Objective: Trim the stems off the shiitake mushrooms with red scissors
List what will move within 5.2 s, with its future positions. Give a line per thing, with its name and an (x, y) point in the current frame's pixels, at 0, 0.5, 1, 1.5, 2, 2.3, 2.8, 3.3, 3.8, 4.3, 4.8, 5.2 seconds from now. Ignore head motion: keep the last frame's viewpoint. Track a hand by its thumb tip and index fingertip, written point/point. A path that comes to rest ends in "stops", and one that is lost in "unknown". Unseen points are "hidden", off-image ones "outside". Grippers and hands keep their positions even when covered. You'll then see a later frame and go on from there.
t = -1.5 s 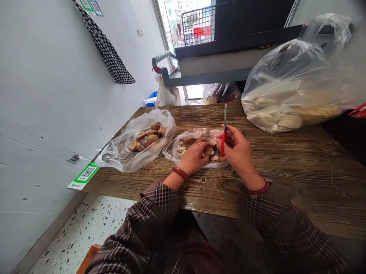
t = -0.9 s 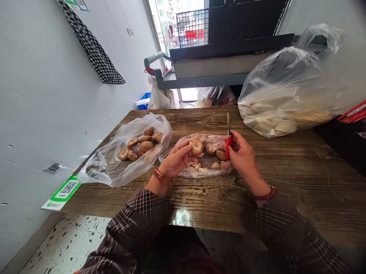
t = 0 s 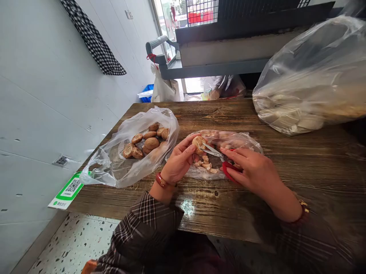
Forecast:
red-handled scissors: (222, 158) (223, 160) (224, 162) (224, 161) (222, 162) (226, 158) (225, 159) (226, 159) (227, 160) (230, 145) (223, 154) (240, 142)
shiitake mushroom: (198, 144) (201, 145) (202, 147) (201, 144) (203, 147) (197, 142) (202, 147) (205, 149) (205, 149) (214, 159) (212, 154) (210, 151)
left hand: (198, 146)/(202, 135) (201, 149)/(204, 138) (202, 148)/(204, 139) (204, 152)/(202, 135) (209, 156)/(206, 137) (198, 144)/(198, 135) (202, 147)/(206, 141) (210, 156)/(210, 143) (205, 151)/(209, 146) (217, 165)/(221, 150) (218, 164)/(216, 148) (211, 154)/(213, 144)
right hand: (228, 164)/(220, 152) (227, 166)/(219, 155) (226, 167)/(219, 160) (225, 168)/(218, 155) (226, 167)/(218, 162) (230, 163)/(223, 152) (229, 163)/(222, 152) (230, 163)/(223, 153) (231, 164)/(223, 155) (227, 158)/(225, 138) (220, 163)/(220, 147) (236, 150)/(235, 134)

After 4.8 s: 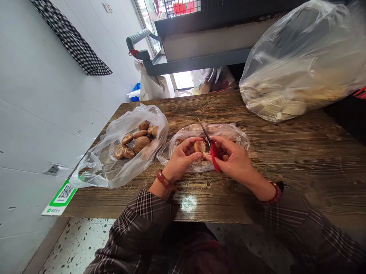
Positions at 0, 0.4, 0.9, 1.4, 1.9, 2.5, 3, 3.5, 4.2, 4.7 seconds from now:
red-handled scissors: (210, 146) (226, 133) (230, 132) (232, 129) (219, 136) (229, 123) (228, 126) (215, 142) (213, 146) (213, 149)
shiitake mushroom: (200, 147) (198, 145) (159, 136) (152, 134) stops
left hand: (205, 156)/(204, 141) (197, 147)/(200, 138) (161, 139)/(160, 129) (153, 136)/(154, 128) (182, 138)/(189, 132) (187, 133)/(188, 125) (179, 127)/(184, 128) (186, 140)/(187, 126) (188, 143)/(189, 128) (188, 140)/(193, 132)
right hand: (207, 155)/(207, 140) (223, 141)/(221, 125) (223, 141)/(227, 123) (226, 138)/(229, 119) (219, 144)/(214, 129) (229, 131)/(227, 116) (229, 135)/(226, 118) (219, 147)/(211, 136) (216, 151)/(208, 140) (216, 153)/(209, 142)

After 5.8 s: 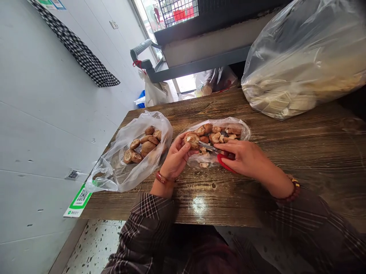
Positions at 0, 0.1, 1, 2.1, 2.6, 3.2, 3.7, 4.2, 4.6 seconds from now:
red-handled scissors: (217, 151) (216, 151) (216, 152) (219, 151) (218, 150) (222, 141) (218, 139) (218, 142) (220, 142)
shiitake mushroom: (192, 141) (192, 141) (191, 140) (196, 143) (195, 143) (192, 145) (207, 151) stops
left hand: (191, 144)/(191, 133) (194, 147)/(193, 132) (192, 144)/(190, 133) (198, 148)/(199, 138) (194, 146)/(197, 140) (188, 138)/(199, 134) (208, 160)/(210, 140) (209, 158)/(211, 140) (209, 157)/(208, 138)
right hand: (219, 157)/(212, 147) (219, 157)/(212, 148) (220, 155)/(211, 146) (223, 154)/(214, 143) (223, 154)/(213, 146) (222, 146)/(216, 135) (213, 151)/(213, 133) (211, 152)/(212, 136) (208, 153)/(213, 138)

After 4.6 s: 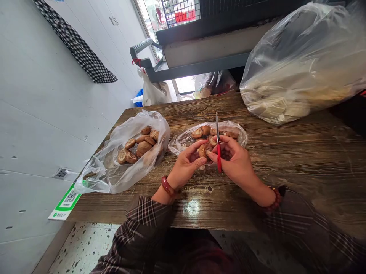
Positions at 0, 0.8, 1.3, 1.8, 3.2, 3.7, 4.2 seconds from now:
red-handled scissors: (218, 145) (234, 130) (234, 133) (237, 130) (219, 144) (212, 152) (212, 153)
shiitake mushroom: (205, 151) (186, 140) (137, 138) (144, 147) stops
shiitake mushroom: hidden (200, 144) (200, 144) (200, 143) (186, 137) (186, 141) (190, 142)
left hand: (207, 160)/(206, 141) (187, 144)/(187, 133) (142, 141)/(136, 131) (195, 144)/(197, 139) (183, 138)/(186, 129) (189, 146)/(189, 132) (191, 148)/(193, 136)
right hand: (206, 155)/(212, 141) (226, 137)/(231, 123) (222, 141)/(229, 125) (226, 137)/(231, 123) (218, 151)/(213, 137) (216, 156)/(210, 145) (217, 158)/(210, 147)

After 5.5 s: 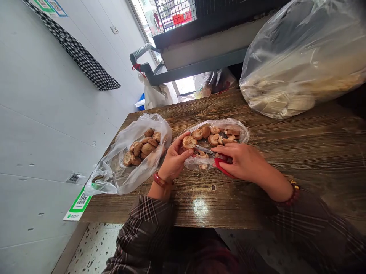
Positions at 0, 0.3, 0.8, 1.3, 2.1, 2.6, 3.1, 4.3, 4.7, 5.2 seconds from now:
red-handled scissors: (214, 155) (212, 156) (213, 155) (216, 149) (217, 151) (217, 152) (219, 138) (232, 133) (235, 131) (242, 126)
shiitake mushroom: (189, 142) (192, 144) (191, 143) (190, 143) (195, 143) (187, 144) (208, 155) (173, 140) (139, 142) (150, 133)
left hand: (195, 151)/(191, 133) (201, 153)/(194, 136) (197, 150)/(192, 134) (186, 142)/(190, 135) (194, 149)/(196, 140) (184, 141)/(190, 141) (207, 161)/(211, 146) (179, 147)/(171, 133) (148, 144)/(141, 132) (213, 144)/(212, 136)
right hand: (217, 160)/(210, 151) (215, 162)/(208, 153) (217, 159)/(210, 154) (221, 153)/(214, 143) (221, 156)/(213, 147) (220, 157)/(212, 147) (213, 151)/(213, 133) (222, 139)/(224, 124) (224, 138)/(226, 124) (233, 129)/(232, 120)

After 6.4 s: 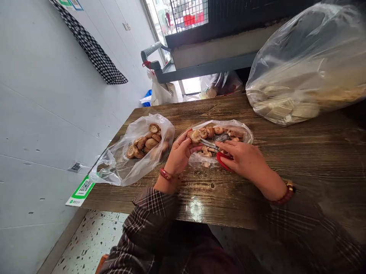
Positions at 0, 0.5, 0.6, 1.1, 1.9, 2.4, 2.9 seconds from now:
left hand: (193, 139)/(194, 129) (198, 141)/(199, 133) (199, 142)/(200, 134) (199, 142)/(198, 136) (206, 148)/(196, 136) (207, 147)/(199, 135) (199, 146)/(198, 134)
right hand: (221, 155)/(214, 144) (222, 155)/(217, 146) (221, 155)/(216, 146) (221, 155)/(216, 149) (214, 161)/(214, 156) (217, 158)/(216, 157) (223, 154)/(216, 148)

